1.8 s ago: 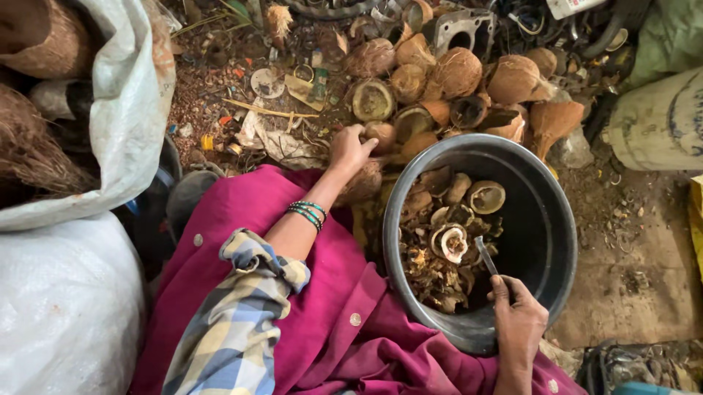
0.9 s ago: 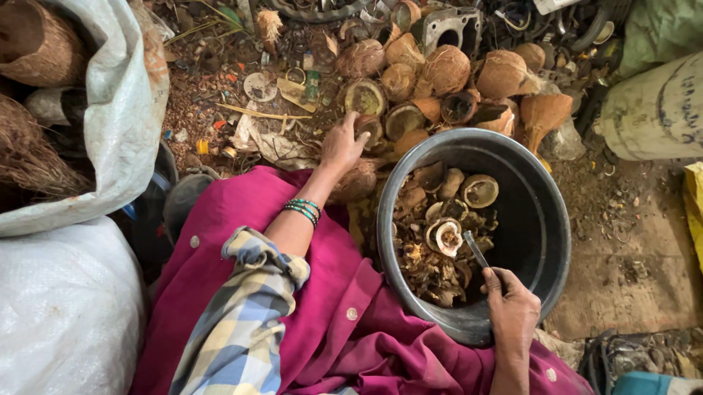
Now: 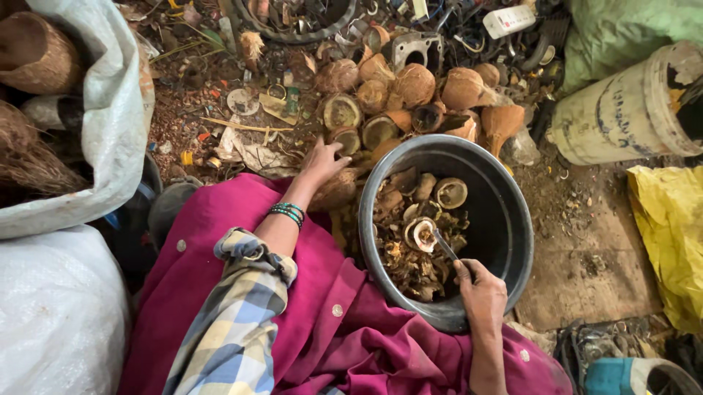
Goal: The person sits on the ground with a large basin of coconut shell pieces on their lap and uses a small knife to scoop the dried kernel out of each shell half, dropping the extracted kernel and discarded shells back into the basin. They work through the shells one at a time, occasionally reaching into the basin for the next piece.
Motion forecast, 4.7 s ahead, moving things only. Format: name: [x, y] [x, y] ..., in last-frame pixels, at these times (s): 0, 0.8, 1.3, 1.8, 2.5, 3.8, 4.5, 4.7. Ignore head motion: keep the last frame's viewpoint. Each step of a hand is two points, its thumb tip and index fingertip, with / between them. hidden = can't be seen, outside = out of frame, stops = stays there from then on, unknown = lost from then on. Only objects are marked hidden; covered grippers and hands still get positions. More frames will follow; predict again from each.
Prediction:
small metal knife: [447, 248] [457, 245] [473, 255] [467, 277] [459, 275] [421, 331] [416, 322] [413, 313]
reddish coconut half with kernel: [345, 142] [336, 125] [347, 188] [448, 284] [435, 283] [409, 284] [400, 272] [400, 266]
left hand: [357, 156]/[349, 138] [314, 116]/[324, 119] [347, 207]/[338, 174] [450, 310]/[444, 256] [415, 240]/[450, 253] [394, 243]/[424, 261] [388, 234]/[410, 241] [386, 230]/[407, 232]
right hand: [458, 261]/[461, 260] [459, 259]/[469, 255] [469, 273]/[473, 264] [456, 291]/[466, 268] [452, 300]/[455, 279] [424, 340]/[429, 328] [424, 327]/[430, 331] [419, 318]/[428, 328]

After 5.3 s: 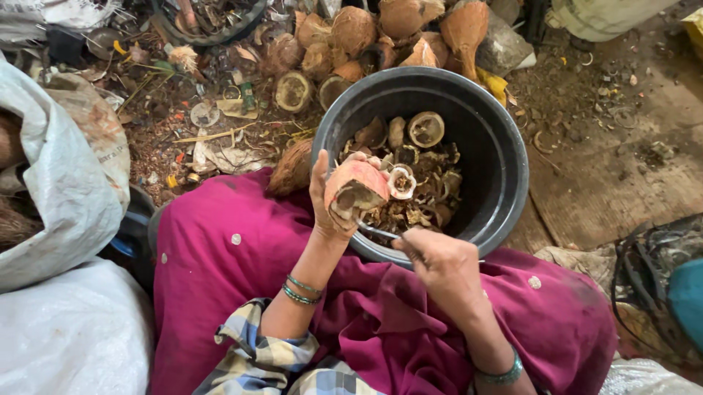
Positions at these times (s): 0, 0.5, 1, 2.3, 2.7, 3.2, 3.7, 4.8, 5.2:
small metal knife: [389, 236] [385, 243] [381, 231] [381, 238] [377, 232] [369, 230] [385, 239] [377, 239] [390, 219]
reddish coconut half with kernel: [356, 192] [370, 203] [362, 189] [361, 207] [357, 204] [357, 200] [368, 197] [357, 197] [351, 192]
left hand: [318, 152]/[361, 158] [341, 157]/[382, 171] [323, 152]/[362, 155] [347, 184]/[370, 177] [346, 176]/[371, 172] [340, 170]/[366, 167] [362, 178]/[379, 171] [326, 158]/[365, 166] [315, 156]/[353, 159]
right hand: [404, 248]/[405, 244] [401, 255]/[396, 246] [393, 241]/[391, 237] [402, 250]/[403, 243] [395, 240]/[396, 234] [383, 233]/[392, 239] [404, 243]/[400, 238] [385, 241]/[397, 245] [401, 222]/[408, 230]

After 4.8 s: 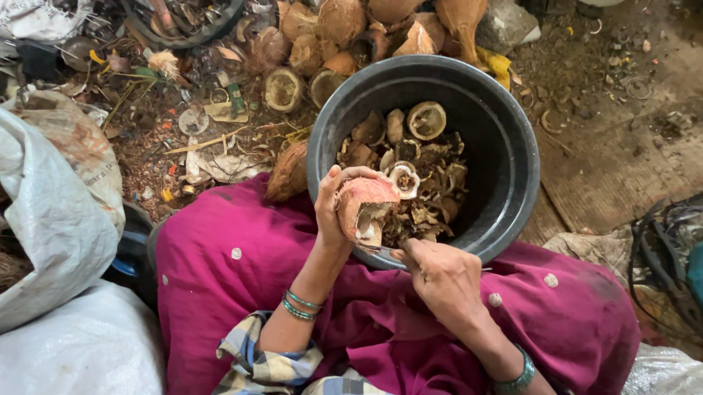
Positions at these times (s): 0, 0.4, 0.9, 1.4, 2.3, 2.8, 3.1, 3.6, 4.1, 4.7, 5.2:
small metal knife: [390, 252] [402, 229] [416, 229] [443, 218] [395, 265] [391, 254] [390, 247] [399, 227] [433, 201] [484, 172] [479, 175]
reddish coconut half with kernel: [366, 208] [359, 203] [366, 203] [365, 201] [374, 228] [366, 213] [355, 195] [346, 188] [410, 217] [451, 192] [451, 196]
broken coconut shell fragment: hidden hidden hidden hidden hidden hidden hidden [353, 224] [382, 243] [394, 213] outside
left hand: [330, 170]/[372, 174] [318, 168]/[359, 169] [333, 164]/[366, 169] [338, 160]/[367, 163] [361, 177]/[392, 204] [337, 162]/[375, 179] [317, 154]/[354, 156] [308, 155]/[343, 152] [380, 178]/[424, 192] [373, 211]/[391, 195] outside
right hand: [399, 254]/[412, 258] [413, 232]/[421, 239] [427, 235]/[439, 242] [455, 224]/[473, 237] [413, 274]/[412, 266] [417, 269]/[412, 263] [401, 257]/[410, 262] [409, 238]/[410, 234] [430, 210]/[436, 198] [477, 191]/[478, 200] [471, 195]/[470, 195]

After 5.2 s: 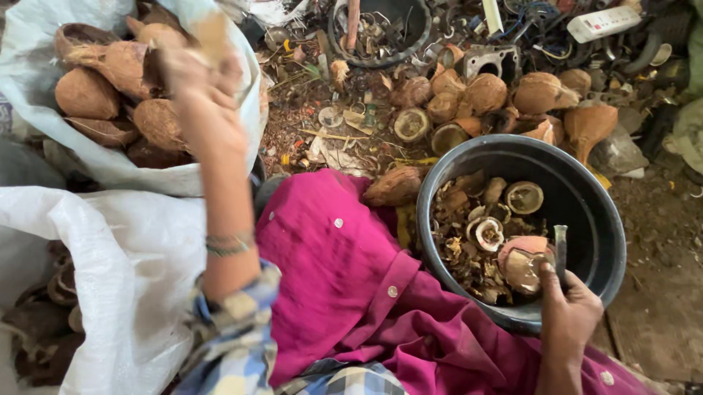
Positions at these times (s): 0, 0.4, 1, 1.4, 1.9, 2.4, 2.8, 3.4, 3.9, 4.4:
small metal knife: [560, 255] [546, 261] [547, 281] [560, 263] [512, 317] [490, 301] [488, 283] [490, 296] [476, 275] [501, 292]
reddish coconut half with kernel: [526, 262] [512, 271] [516, 296] [494, 268] [501, 274] [497, 269] [493, 256] [482, 261] [478, 248] [484, 263]
left hand: [179, 61]/[182, 45] [370, 136]/[383, 128] [509, 234]/[533, 270] [498, 216]/[521, 255] [500, 220]/[523, 268] [495, 218]/[515, 266] [488, 218]/[500, 238] [464, 194]/[505, 251] [451, 192]/[496, 229] [486, 208]/[513, 248]
right hand: [547, 268]/[543, 269] [537, 275]/[530, 283] [540, 290]/[554, 271] [566, 294]/[571, 274] [530, 336]/[529, 321] [502, 326]/[498, 314] [505, 309]/[500, 302] [505, 317]/[498, 307] [495, 300]/[490, 294] [516, 311]/[510, 302]

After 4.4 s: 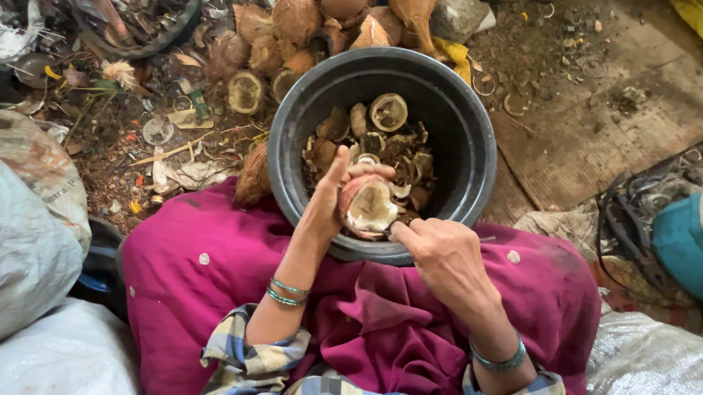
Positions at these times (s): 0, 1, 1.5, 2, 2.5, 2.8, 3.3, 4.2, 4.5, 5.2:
small metal knife: [390, 230] [366, 220] [392, 208] [398, 197] [381, 196] [385, 206] [374, 220] [369, 222] [400, 191] [381, 209]
reddish coconut half with kernel: [368, 205] [356, 183] [337, 179] [338, 181] [357, 174] [337, 169] [339, 177] [341, 182] [338, 162] [343, 184]
left hand: [340, 150]/[389, 173] [351, 160]/[356, 157] [316, 144]/[340, 146] [301, 141]/[352, 150] [328, 143]/[369, 151] [305, 137]/[350, 144] [304, 141]/[351, 150] [301, 141]/[352, 152] [300, 143]/[335, 135] [299, 137]/[366, 156]
right hand: [411, 242]/[402, 235] [386, 234]/[386, 236] [409, 220]/[408, 223] [413, 211]/[417, 199] [398, 211]/[395, 187] [407, 222]/[400, 202] [396, 232]/[386, 215] [392, 232]/[384, 217] [420, 209]/[417, 193] [397, 221]/[394, 205]

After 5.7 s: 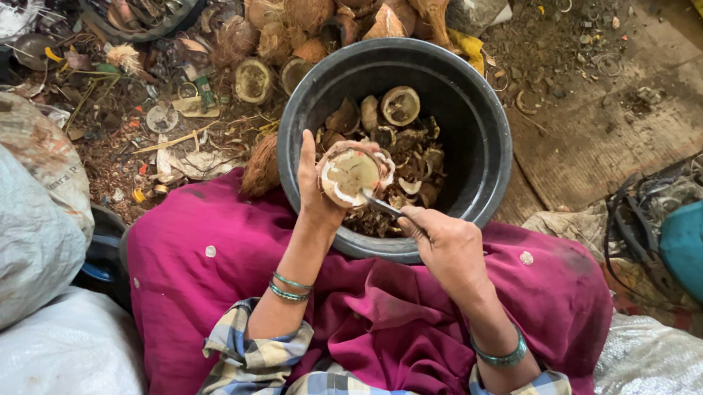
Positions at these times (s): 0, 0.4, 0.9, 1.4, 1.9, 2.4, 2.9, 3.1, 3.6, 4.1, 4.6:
small metal knife: [388, 207] [390, 221] [392, 229] [382, 228] [403, 232] [386, 229] [381, 222] [385, 225] [399, 231] [379, 216] [384, 219]
reddish coconut half with kernel: [350, 177] [354, 180] [366, 191] [369, 190] [381, 197] [370, 193] [362, 185] [366, 188] [373, 207] [351, 175] [357, 181]
left hand: [301, 132]/[363, 144] [303, 134]/[366, 149] [324, 135]/[379, 166] [335, 133]/[381, 167] [375, 153]/[402, 181] [354, 139]/[386, 161] [313, 134]/[377, 156] [345, 135]/[380, 163] [380, 169]/[397, 180] [327, 139]/[353, 144] [331, 134]/[359, 151]
right hand: [402, 221]/[403, 206] [418, 232]/[406, 216] [423, 238]/[406, 223] [402, 239]/[397, 232] [431, 243]/[418, 230] [410, 240]/[401, 236] [405, 235]/[395, 224] [412, 233]/[398, 224] [425, 242]/[416, 234] [402, 229]/[397, 222] [409, 231]/[403, 217]

